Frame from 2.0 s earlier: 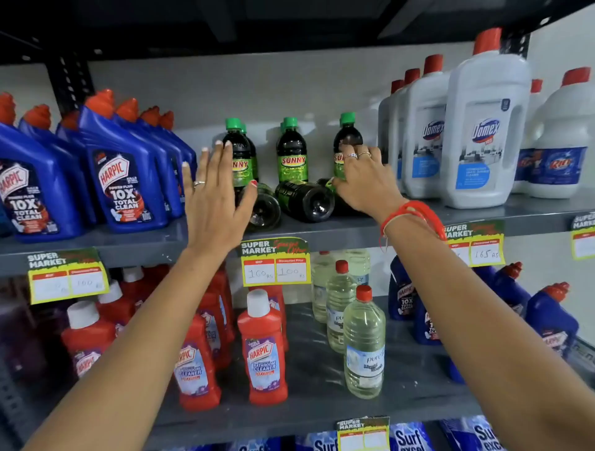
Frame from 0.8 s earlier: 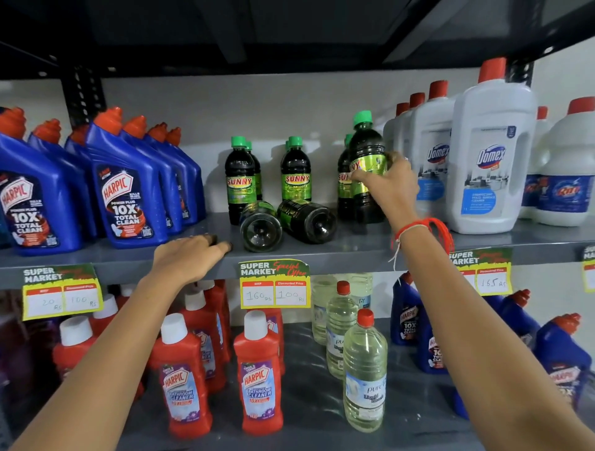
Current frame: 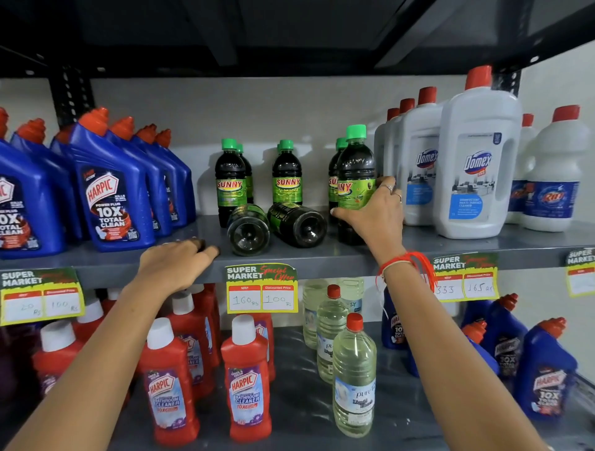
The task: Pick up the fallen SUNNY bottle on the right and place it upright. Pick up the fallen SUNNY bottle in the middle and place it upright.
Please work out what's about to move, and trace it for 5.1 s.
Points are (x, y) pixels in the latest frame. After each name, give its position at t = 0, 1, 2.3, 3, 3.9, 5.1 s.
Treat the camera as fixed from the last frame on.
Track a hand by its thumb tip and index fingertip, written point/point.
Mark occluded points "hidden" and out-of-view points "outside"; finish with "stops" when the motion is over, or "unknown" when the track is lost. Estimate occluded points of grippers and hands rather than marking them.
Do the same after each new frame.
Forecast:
dark SUNNY bottle with green cap: (297, 224) (297, 224) (289, 179) (292, 191) stops
left hand: (203, 253)/(215, 241) (208, 248)/(209, 245) (208, 248)/(204, 266) (207, 248)/(203, 266) (209, 249)/(204, 264) (211, 248)/(208, 251)
right hand: (331, 209)/(377, 183) (339, 206)/(374, 194) (272, 182)/(308, 162) (264, 198)/(324, 171) (276, 206)/(318, 179) (243, 208)/(272, 172)

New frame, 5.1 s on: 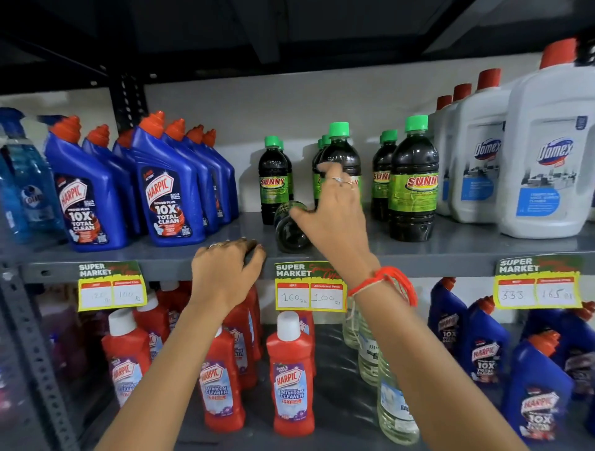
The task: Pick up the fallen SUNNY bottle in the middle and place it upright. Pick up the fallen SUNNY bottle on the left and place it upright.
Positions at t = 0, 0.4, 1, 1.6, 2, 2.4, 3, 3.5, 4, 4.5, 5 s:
dark SUNNY bottle with green cap: (290, 227) (292, 229) (293, 231) (266, 190) stops
left hand: (261, 245)/(256, 247) (242, 252)/(231, 251) (241, 251)/(233, 252) (240, 250)/(232, 249) (240, 250)/(232, 249) (241, 251)/(233, 250) (240, 249)/(233, 248) (241, 250)/(233, 248) (241, 251)/(233, 250) (256, 253)/(245, 245) (294, 257)/(284, 252)

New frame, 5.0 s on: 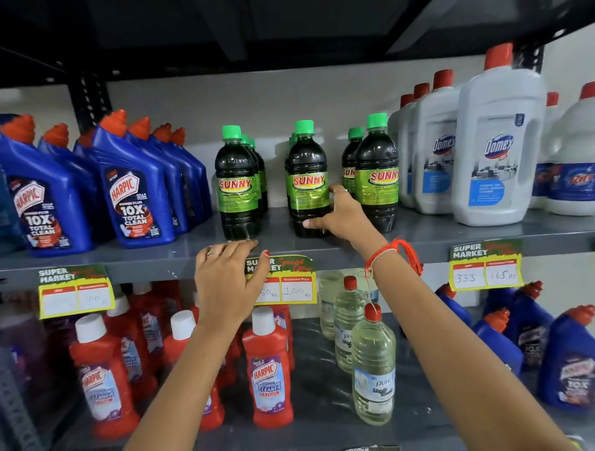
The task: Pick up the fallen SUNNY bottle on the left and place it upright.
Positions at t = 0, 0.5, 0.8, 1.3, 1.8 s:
left hand: (263, 252)/(255, 248) (264, 251)/(256, 249) (264, 251)/(256, 249) (301, 240)/(290, 231) (365, 248)/(347, 249)
right hand: (303, 224)/(325, 192) (297, 223)/(318, 192) (297, 221)/(319, 191) (369, 190)/(388, 173) (370, 224)/(390, 191)

